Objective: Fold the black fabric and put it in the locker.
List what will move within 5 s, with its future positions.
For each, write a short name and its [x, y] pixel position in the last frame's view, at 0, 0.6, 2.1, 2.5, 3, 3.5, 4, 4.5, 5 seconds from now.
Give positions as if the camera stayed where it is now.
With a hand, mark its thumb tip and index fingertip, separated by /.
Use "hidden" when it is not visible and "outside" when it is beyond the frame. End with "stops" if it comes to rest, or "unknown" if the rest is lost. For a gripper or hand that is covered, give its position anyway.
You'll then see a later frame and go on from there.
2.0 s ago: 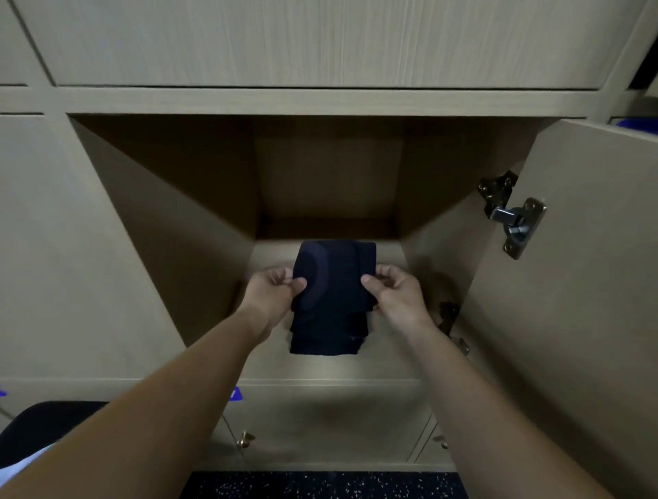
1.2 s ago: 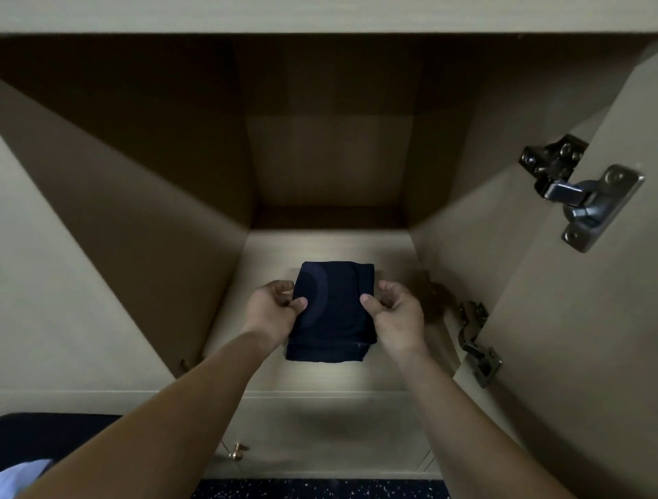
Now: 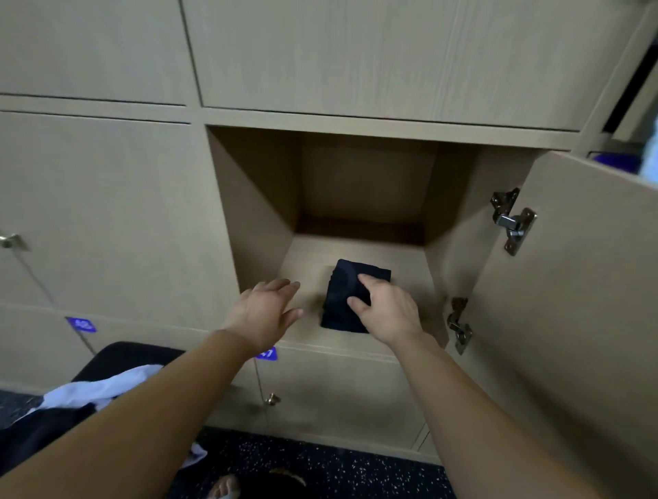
black fabric sleeve with gray ring: hidden hidden outside [9, 417] [145, 364] [234, 360] [283, 375] [325, 341] [338, 348]
left hand: [302, 305]/[298, 274] [62, 483]/[69, 435] outside outside [115, 332]/[117, 332] [196, 295]/[215, 297] [294, 312]/[289, 315] [298, 312]/[292, 317] [317, 310]/[308, 317]
right hand: [350, 294]/[360, 269] [167, 431]/[188, 388] [72, 410]/[72, 416] [91, 344]/[101, 349] [185, 286]/[197, 288] [275, 296]/[291, 301] [291, 311]/[299, 328] [366, 281]/[343, 295] [380, 289]/[360, 304]

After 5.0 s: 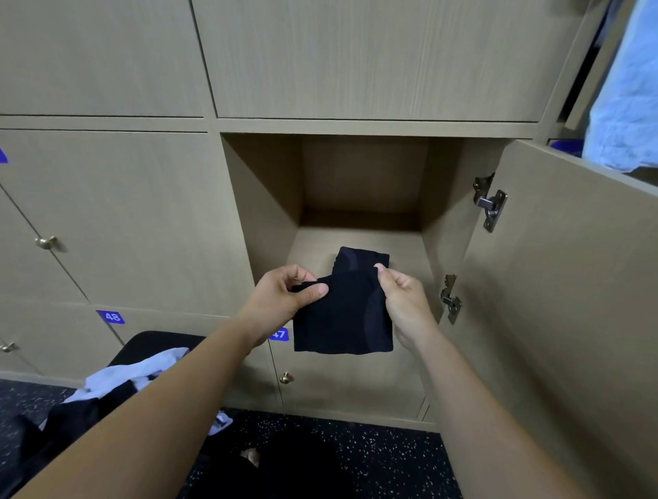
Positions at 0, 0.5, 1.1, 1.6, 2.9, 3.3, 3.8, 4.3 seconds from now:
black fabric sleeve with gray ring: [343, 314] [347, 316] [350, 312] [365, 250] [362, 285] [360, 280] [366, 267] [366, 267]
left hand: [324, 285]/[317, 291] [326, 282]/[317, 275] [337, 304]/[335, 293] [349, 244]/[351, 234] [349, 273]/[352, 256] [344, 270]/[342, 250] [286, 304]/[282, 281] [155, 423]/[154, 389]
right hand: [377, 265]/[361, 280] [372, 278]/[367, 288] [372, 306]/[378, 320] [384, 246]/[384, 252] [374, 271]/[378, 260] [371, 266]/[377, 249] [339, 287]/[345, 265] [213, 397]/[221, 367]

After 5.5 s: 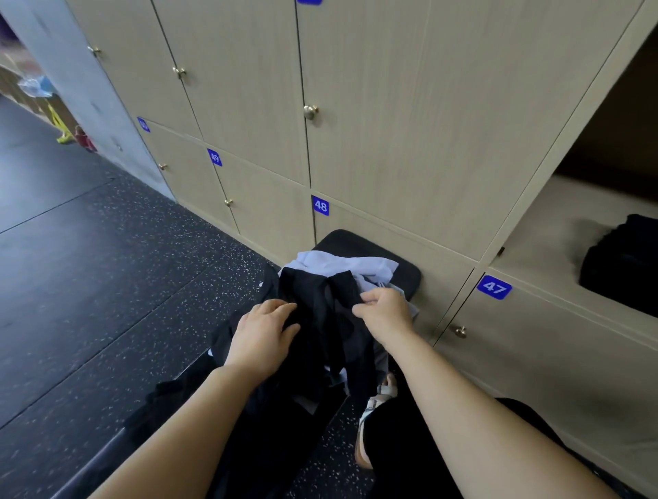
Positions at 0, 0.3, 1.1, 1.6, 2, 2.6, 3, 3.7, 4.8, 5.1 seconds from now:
black fabric sleeve with gray ring: [350, 327] [373, 318] [437, 294] [529, 278] [581, 275] outside outside outside outside outside
left hand: [296, 319]/[295, 296] [298, 316]/[296, 292] [422, 217]/[403, 248] [495, 242]/[504, 215] [547, 218]/[540, 230] [625, 263]/[594, 258] outside/[657, 272] outside outside/[657, 218] [646, 228]/[628, 217]
right hand: [356, 312]/[360, 308] [378, 278]/[372, 275] [478, 242]/[475, 226] [580, 251]/[573, 209] [652, 222]/[648, 230] outside outside outside outside outside

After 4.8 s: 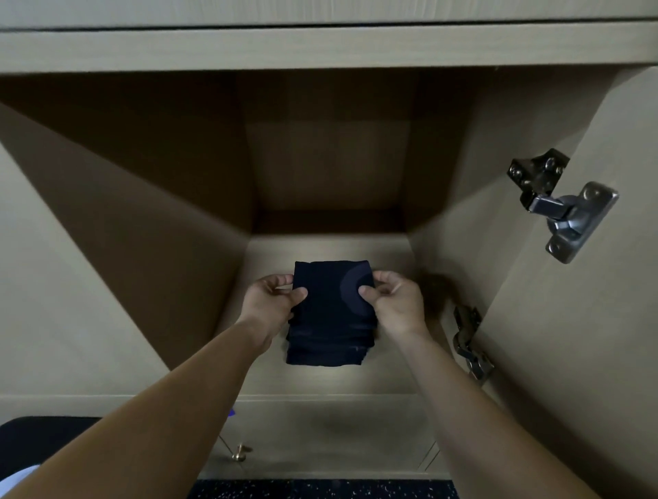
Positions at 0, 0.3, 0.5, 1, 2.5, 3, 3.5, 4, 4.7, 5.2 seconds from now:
black fabric sleeve with gray ring: [332, 294] [331, 298] [333, 299] [333, 309] [340, 283] stops
left hand: [303, 290]/[300, 279] [300, 290]/[291, 280] [304, 279]/[302, 259] [316, 309]/[315, 280] outside outside outside outside outside outside
right hand: [359, 288]/[364, 276] [358, 291]/[367, 276] [365, 285]/[366, 267] [348, 303]/[351, 281] outside outside outside outside outside outside

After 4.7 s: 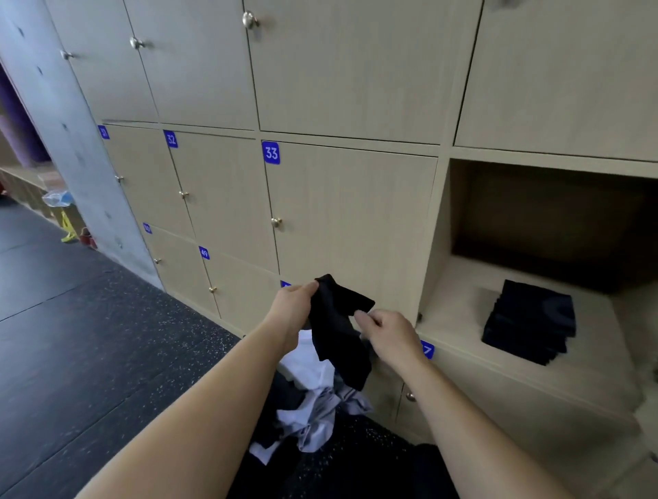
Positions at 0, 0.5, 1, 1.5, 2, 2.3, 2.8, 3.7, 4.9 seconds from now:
black fabric sleeve with gray ring: [340, 327] [378, 314] [412, 298] [421, 302] [436, 321] [434, 304] [477, 316] [544, 310] [533, 315]
left hand: [316, 285]/[324, 298] [341, 283]/[333, 302] [384, 276]/[370, 294] [397, 273]/[402, 279] [427, 288]/[418, 264] [428, 267]/[424, 284] [450, 286]/[452, 303] [519, 293]/[531, 300] [531, 294]/[531, 275]
right hand: [357, 313]/[366, 339] [413, 295]/[412, 280] [450, 280]/[442, 267] [440, 286]/[450, 269] [445, 288]/[445, 293] [456, 314]/[452, 306] [523, 311]/[531, 322] [589, 315]/[594, 304] [564, 302]/[565, 288]

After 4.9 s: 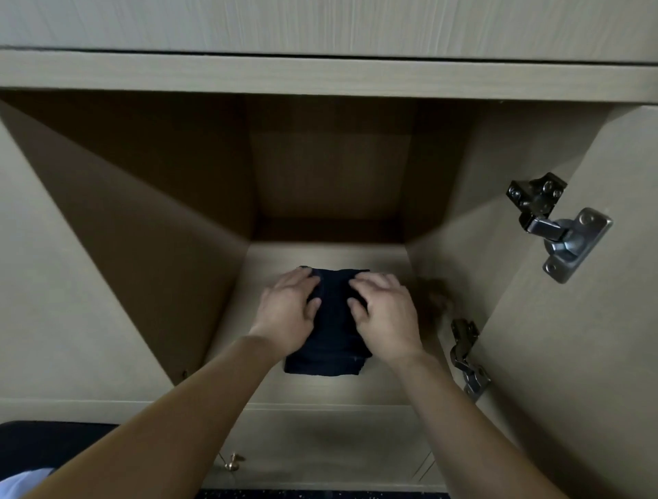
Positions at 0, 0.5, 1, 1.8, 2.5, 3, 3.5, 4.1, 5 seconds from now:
left hand: [316, 293]/[314, 265] [317, 308]/[310, 282] [244, 354]/[238, 302] outside outside outside outside unknown
right hand: [352, 294]/[351, 272] [347, 310]/[349, 292] [316, 338]/[317, 299] outside outside outside outside outside outside

